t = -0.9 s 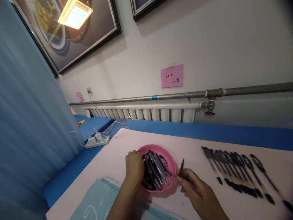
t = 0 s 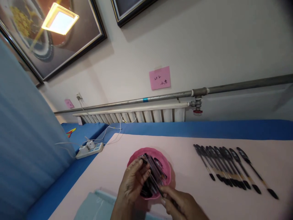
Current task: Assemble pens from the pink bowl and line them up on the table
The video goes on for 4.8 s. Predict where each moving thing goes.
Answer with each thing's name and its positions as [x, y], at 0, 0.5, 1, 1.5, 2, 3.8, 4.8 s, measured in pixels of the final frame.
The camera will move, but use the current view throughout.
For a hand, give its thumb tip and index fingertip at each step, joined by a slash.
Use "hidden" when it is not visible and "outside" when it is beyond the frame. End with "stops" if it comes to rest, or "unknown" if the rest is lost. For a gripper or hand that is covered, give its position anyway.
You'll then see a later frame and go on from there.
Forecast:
clear pen with black grip: [158, 186] [158, 185] [162, 191] [167, 194] [179, 174] [178, 177] [179, 173]
left hand: [143, 160]/[143, 159] [149, 165]/[148, 163] [152, 168]/[151, 167] [157, 173]/[157, 173] [156, 186]/[156, 182] [144, 187]/[148, 188] [166, 184]/[164, 183]
right hand: [160, 198]/[158, 198] [161, 196]/[160, 201] [160, 191]/[159, 195] [164, 186]/[164, 191] [174, 170]/[178, 179] [174, 172]/[176, 182] [177, 170]/[176, 174]

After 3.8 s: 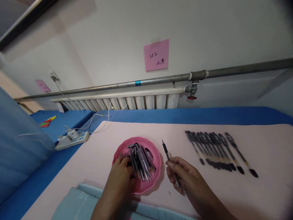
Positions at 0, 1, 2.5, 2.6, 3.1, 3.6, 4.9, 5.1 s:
clear pen with black grip: [171, 165] [173, 163] [174, 163] [172, 164] [173, 163] [172, 163] [171, 171] [171, 171]
left hand: [134, 176]/[138, 176] [159, 175]/[156, 173] [159, 170]/[158, 179] [161, 174]/[156, 174] [156, 166]/[158, 178] [160, 170]/[164, 182] [126, 171]/[123, 170] [125, 170]/[124, 172]
right hand: [167, 161]/[169, 170] [172, 161]/[170, 164] [171, 162]/[168, 166] [171, 161]/[168, 167] [171, 162]/[169, 167] [170, 161]/[167, 166] [169, 163]/[168, 169] [168, 164]/[166, 169]

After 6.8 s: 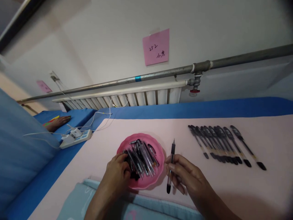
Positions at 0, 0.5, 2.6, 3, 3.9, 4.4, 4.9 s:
clear pen with black grip: [171, 167] [171, 167] [170, 169] [171, 165] [175, 165] [187, 169] [181, 189]
left hand: [124, 171]/[131, 174] [120, 167]/[128, 163] [126, 153]/[130, 155] [127, 152]/[131, 153] unknown
right hand: [169, 161]/[166, 166] [169, 163]/[167, 167] [167, 163]/[170, 171] [170, 161]/[171, 168] [173, 159]/[178, 168] [182, 165]/[182, 167] [179, 192]/[173, 179]

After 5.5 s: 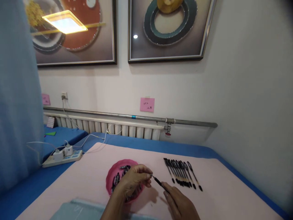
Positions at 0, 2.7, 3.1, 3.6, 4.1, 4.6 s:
clear pen with black grip: [166, 189] [150, 187] [149, 189] [170, 187] [170, 187] [172, 188]
left hand: [151, 175]/[152, 174] [141, 172]/[138, 174] [141, 170]/[139, 173] [115, 158]/[116, 157] [119, 165]/[123, 163] [122, 168]/[124, 168]

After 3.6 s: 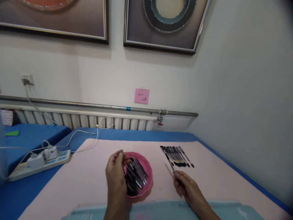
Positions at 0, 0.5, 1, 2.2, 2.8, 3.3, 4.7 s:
clear pen with black grip: [174, 170] [177, 171] [181, 171] [162, 183] [192, 158] [189, 157] [191, 156]
clear and black pen cap: hidden hidden hidden [147, 159] [188, 148] [183, 150] [185, 149]
left hand: [123, 153]/[122, 152] [123, 160]/[126, 157] [125, 162]/[126, 162] [153, 159]/[149, 160] [164, 170]/[160, 169] [163, 170]/[160, 170] unknown
right hand: [175, 171]/[175, 174] [180, 172]/[178, 173] [185, 173]/[181, 174] unknown

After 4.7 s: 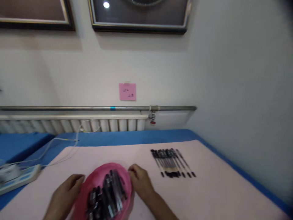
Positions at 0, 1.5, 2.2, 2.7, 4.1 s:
pink bowl of pen parts: [103, 194] [107, 198] [101, 199] [101, 198] [93, 195]
thin pen refill: hidden [98, 177] [103, 178] [105, 179] [81, 180]
right hand: [131, 171]/[129, 174] [131, 181]/[130, 182] [126, 179]/[122, 185] [126, 180]/[123, 186] [106, 218]/outside

